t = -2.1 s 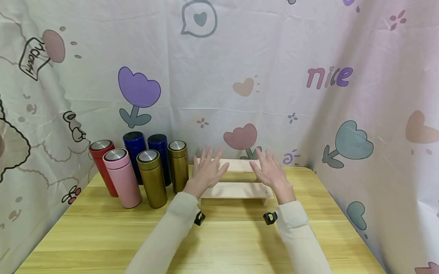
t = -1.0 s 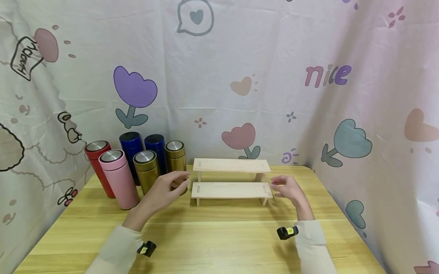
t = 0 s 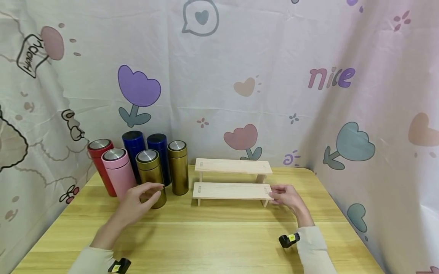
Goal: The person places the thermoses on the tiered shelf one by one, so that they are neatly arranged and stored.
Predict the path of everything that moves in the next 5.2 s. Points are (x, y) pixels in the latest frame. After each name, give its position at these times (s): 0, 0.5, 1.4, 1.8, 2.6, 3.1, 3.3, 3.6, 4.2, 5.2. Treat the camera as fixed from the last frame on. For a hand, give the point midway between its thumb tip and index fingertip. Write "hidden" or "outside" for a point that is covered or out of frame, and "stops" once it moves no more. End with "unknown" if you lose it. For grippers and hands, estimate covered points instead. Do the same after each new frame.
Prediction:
gold thermos: (152, 179) (152, 179) (152, 179) (152, 179) (152, 179) (153, 180) (153, 180) (155, 181) (162, 181) (183, 171)
left hand: (156, 192) (140, 192) (137, 183) (139, 182) (145, 179) (147, 182) (148, 182) (149, 182) (155, 182) (177, 171)

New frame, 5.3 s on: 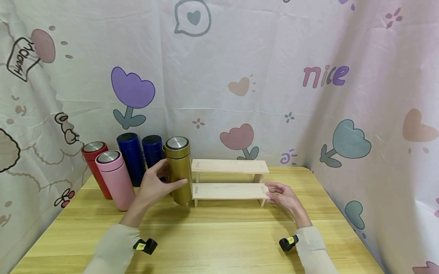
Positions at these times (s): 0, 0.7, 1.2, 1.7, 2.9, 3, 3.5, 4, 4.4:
gold thermos: (180, 171) (194, 168) (205, 163) (216, 156) (237, 147) (238, 147) (243, 145) (252, 144) (256, 142)
left hand: (175, 171) (190, 168) (202, 163) (213, 156) (234, 146) (235, 145) (240, 143) (249, 142) (253, 140)

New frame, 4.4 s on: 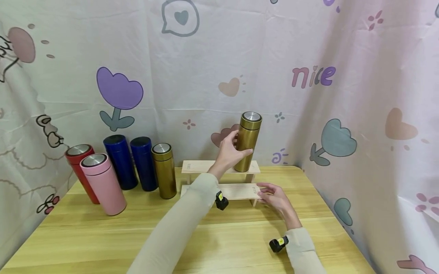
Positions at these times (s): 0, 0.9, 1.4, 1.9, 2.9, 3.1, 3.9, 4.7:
left hand: (244, 140) (248, 140) (250, 140) (249, 140) (234, 158) (227, 163) (199, 175) (179, 180)

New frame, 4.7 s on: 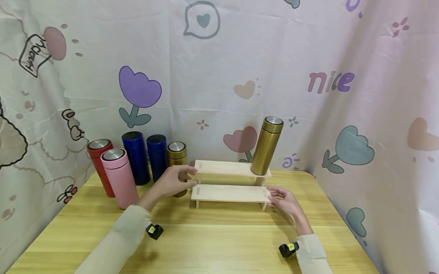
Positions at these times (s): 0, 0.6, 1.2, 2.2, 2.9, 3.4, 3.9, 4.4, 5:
left hand: (192, 179) (177, 181) (162, 179) (169, 177) (173, 175) (173, 175) (173, 176) (172, 174) (171, 170)

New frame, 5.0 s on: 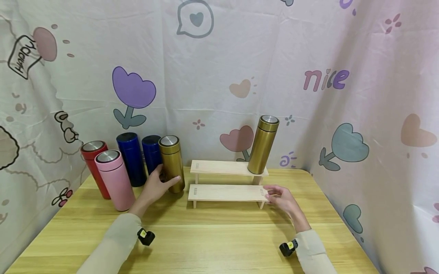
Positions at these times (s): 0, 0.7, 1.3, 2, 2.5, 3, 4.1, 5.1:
gold thermos: (173, 164) (172, 159) (172, 151) (181, 146) (189, 145) (195, 144) (211, 144) (222, 142)
left hand: (167, 171) (167, 166) (167, 158) (176, 153) (184, 152) (191, 151) (206, 150) (218, 148)

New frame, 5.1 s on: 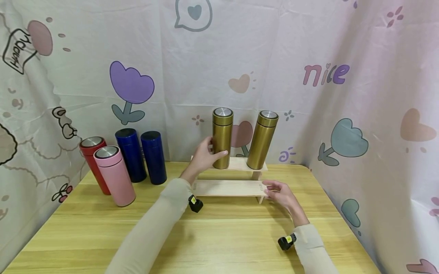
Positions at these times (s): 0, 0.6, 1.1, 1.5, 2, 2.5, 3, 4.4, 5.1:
gold thermos: (222, 139) (230, 138) (235, 139) stops
left hand: (217, 144) (225, 143) (230, 144) (230, 143) (230, 144) (214, 149) (194, 155) (146, 177) (147, 167)

